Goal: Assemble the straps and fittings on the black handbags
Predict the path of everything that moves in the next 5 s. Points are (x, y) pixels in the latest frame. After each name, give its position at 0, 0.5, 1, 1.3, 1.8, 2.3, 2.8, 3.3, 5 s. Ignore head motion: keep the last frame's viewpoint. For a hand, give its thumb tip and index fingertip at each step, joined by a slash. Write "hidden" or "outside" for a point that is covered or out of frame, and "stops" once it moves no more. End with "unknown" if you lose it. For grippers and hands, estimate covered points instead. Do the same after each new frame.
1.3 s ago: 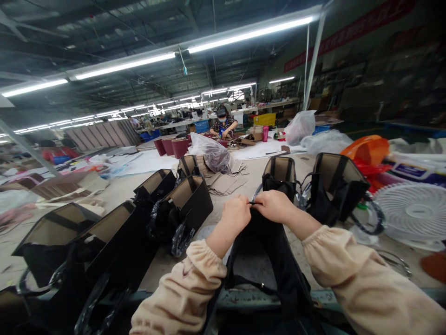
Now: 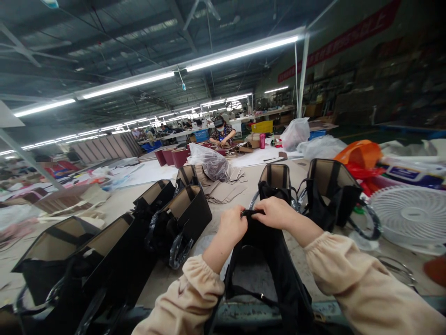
left hand: (243, 216)/(245, 210) (244, 216)/(247, 211) (244, 215)/(247, 210) (245, 215)/(249, 213) (245, 215)/(247, 213) (249, 212)/(247, 212) (250, 212)/(248, 212) (260, 215)/(256, 217) (247, 210)/(242, 217)
right hand: (254, 215)/(258, 216) (249, 213)/(254, 216) (250, 214)/(252, 214) (250, 213)/(255, 216) (249, 212)/(254, 215) (268, 222)/(263, 211) (289, 236)/(283, 228) (274, 220)/(273, 215) (270, 216)/(271, 216)

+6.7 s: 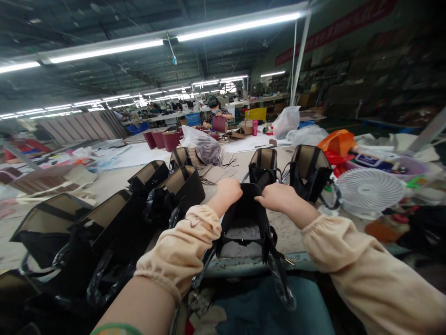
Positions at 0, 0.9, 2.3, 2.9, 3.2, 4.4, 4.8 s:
right hand: (255, 197)/(265, 198) (258, 215)/(270, 225) (232, 257)/(219, 230) (232, 249)/(219, 234) (231, 244)/(223, 234) (224, 246)/(216, 239) (223, 247)/(215, 238)

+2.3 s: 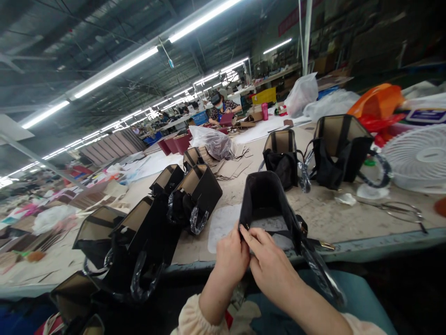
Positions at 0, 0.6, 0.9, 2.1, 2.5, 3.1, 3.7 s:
left hand: (244, 236)/(244, 225) (243, 239)/(245, 234) (243, 242)/(246, 230) (234, 222)/(234, 224) (235, 222)/(234, 222) stops
right hand: (256, 254)/(238, 227) (254, 246)/(238, 231) (253, 240)/(243, 230) (247, 242)/(236, 236) stops

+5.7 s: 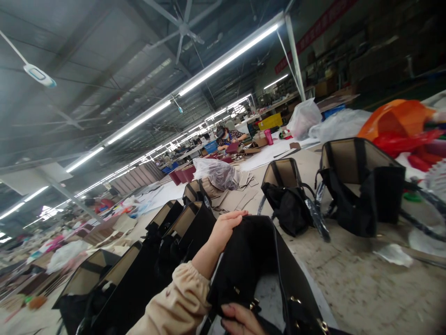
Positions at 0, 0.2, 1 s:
black handbag with plastic-wrapped handles: (258, 274) (263, 277) (257, 289)
left hand: (246, 217)/(248, 213) (238, 215)/(240, 212) outside

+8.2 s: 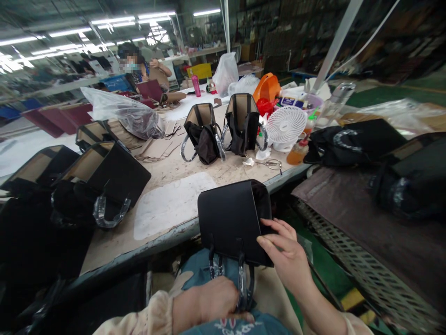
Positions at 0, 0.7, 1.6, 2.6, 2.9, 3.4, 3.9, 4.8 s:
black handbag with plastic-wrapped handles: (233, 223) (236, 224) (235, 225) (235, 225) (237, 227) (237, 225) (236, 225) (245, 228)
left hand: (248, 326)/(226, 313) (250, 326)/(228, 313) (249, 328)/(227, 315) (249, 327)/(228, 313) (248, 329)/(229, 316) (248, 327)/(226, 316) (246, 329)/(227, 317) (239, 320)/(226, 321)
right hand: (261, 239)/(258, 244) (284, 216)/(281, 218) (261, 219)/(264, 228) (264, 238)/(268, 250) (267, 254)/(272, 267) (291, 210)/(289, 219) (275, 234)/(277, 247) (297, 252)/(286, 244)

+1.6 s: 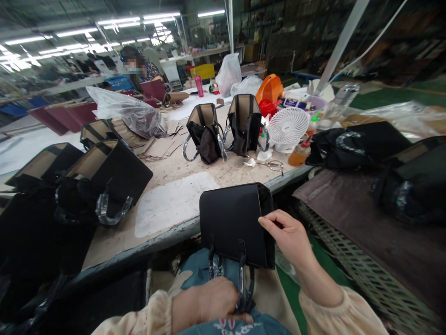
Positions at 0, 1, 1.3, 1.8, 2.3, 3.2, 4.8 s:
black handbag with plastic-wrapped handles: (236, 225) (235, 225) (237, 227) (237, 225) (236, 225) (245, 229) (261, 225)
left hand: (247, 328)/(226, 314) (247, 327)/(227, 313) (246, 329)/(227, 315) (246, 327)/(225, 316) (244, 329)/(225, 317) (237, 319)/(224, 320) (221, 265)/(220, 268)
right hand: (262, 219)/(264, 229) (263, 238)/(267, 250) (267, 254)/(271, 268) (292, 211)/(289, 220) (275, 235)/(277, 248) (297, 253)/(285, 245) (303, 246)/(283, 224)

